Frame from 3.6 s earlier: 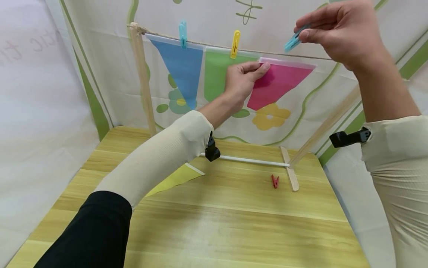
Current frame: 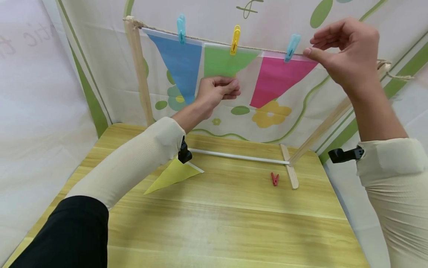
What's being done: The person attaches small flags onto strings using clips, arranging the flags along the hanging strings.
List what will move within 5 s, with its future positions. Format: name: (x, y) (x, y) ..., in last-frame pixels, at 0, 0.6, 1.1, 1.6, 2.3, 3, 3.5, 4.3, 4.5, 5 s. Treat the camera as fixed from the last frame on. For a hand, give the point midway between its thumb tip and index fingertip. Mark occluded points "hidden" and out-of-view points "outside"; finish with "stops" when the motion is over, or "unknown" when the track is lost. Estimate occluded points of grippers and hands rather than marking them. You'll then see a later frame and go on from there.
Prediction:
left hand: (238, 80) (232, 89) (228, 96) (223, 102) (217, 109) (213, 116) (211, 119) (206, 124) (205, 128) (200, 137)
right hand: (313, 39) (311, 50) (305, 64) (298, 79) (288, 97) (283, 108) (281, 114) (280, 119) (282, 123) (280, 129)

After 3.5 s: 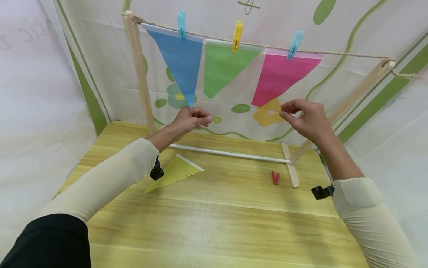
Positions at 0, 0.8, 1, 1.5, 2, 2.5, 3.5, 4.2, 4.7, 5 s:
left hand: (211, 117) (206, 122) (205, 125) (200, 135) (197, 141) (193, 147) (187, 155) (183, 157) stops
right hand: (282, 112) (281, 118) (283, 121) (280, 128) (274, 136) (271, 145) (271, 163) (272, 168) (274, 173) (275, 177)

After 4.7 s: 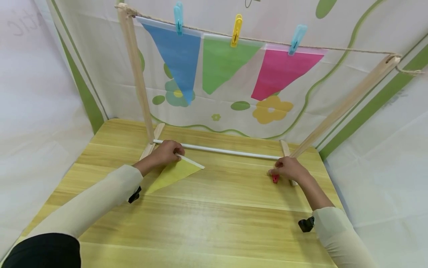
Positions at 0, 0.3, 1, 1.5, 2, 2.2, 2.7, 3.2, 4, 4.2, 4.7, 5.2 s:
yellow triangular flag: (176, 171) (179, 172) (187, 167) (187, 166) (189, 167) (190, 167) (195, 167) (199, 164) (205, 159) (208, 156) (213, 153) (215, 150)
red clothespin: (275, 178) (274, 179) (274, 179) (274, 179) (277, 181) (277, 182) (280, 182) (278, 178) (279, 168) (279, 166) (281, 158) (281, 151)
left hand: (181, 157) (183, 158) (185, 153) (184, 152) (186, 152) (187, 153) (192, 152) (195, 150) (201, 146) (203, 144) (207, 140) (210, 136)
right hand: (273, 172) (275, 176) (272, 176) (270, 176) (273, 179) (274, 179) (277, 179) (276, 174) (277, 167) (277, 164) (277, 155) (276, 150)

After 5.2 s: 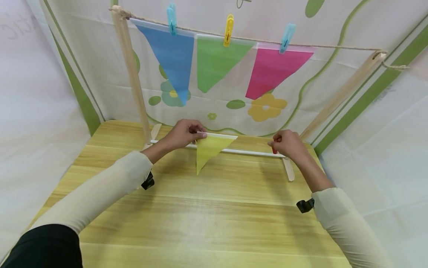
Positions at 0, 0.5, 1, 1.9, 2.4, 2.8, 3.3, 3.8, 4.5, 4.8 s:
yellow triangular flag: (211, 148) (213, 137) (219, 130) (221, 122) (224, 120) (226, 116) (232, 114) (235, 111) (242, 109) (246, 109)
red clothespin: (275, 147) (277, 140) (278, 133) (279, 122) (280, 120) (282, 114) (285, 106) (289, 97) (296, 86) (298, 84)
left hand: (206, 135) (207, 125) (212, 120) (214, 110) (215, 108) (217, 105) (222, 101) (224, 98) (233, 95) (237, 94)
right hand: (271, 147) (273, 134) (275, 128) (277, 115) (279, 111) (282, 105) (286, 96) (290, 86) (300, 73) (302, 70)

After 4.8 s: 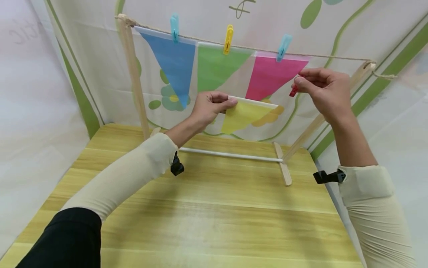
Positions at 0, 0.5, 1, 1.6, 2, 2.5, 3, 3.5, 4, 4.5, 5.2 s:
yellow triangular flag: (245, 113) (252, 111) (258, 107) (263, 106) (273, 104) (282, 99) (286, 96) (298, 89) (309, 84) (317, 81) (322, 79)
red clothespin: (294, 90) (299, 88) (305, 81) (308, 76) (308, 71) (312, 66) (314, 62) (325, 55) (340, 46) (351, 42) (346, 47)
left hand: (236, 99) (243, 96) (251, 93) (256, 91) (267, 90) (275, 84) (280, 80) (292, 74) (303, 69) (311, 65) (318, 62)
right hand: (298, 77) (303, 75) (311, 65) (313, 60) (314, 55) (317, 49) (320, 44) (331, 36) (350, 25) (361, 21) (355, 29)

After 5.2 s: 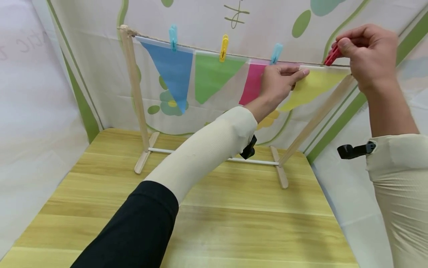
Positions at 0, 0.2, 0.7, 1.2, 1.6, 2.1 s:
red clothespin: (333, 55) (332, 54) (326, 59) stops
right hand: (340, 38) (339, 38) (331, 44) (326, 46) (329, 45) (335, 37)

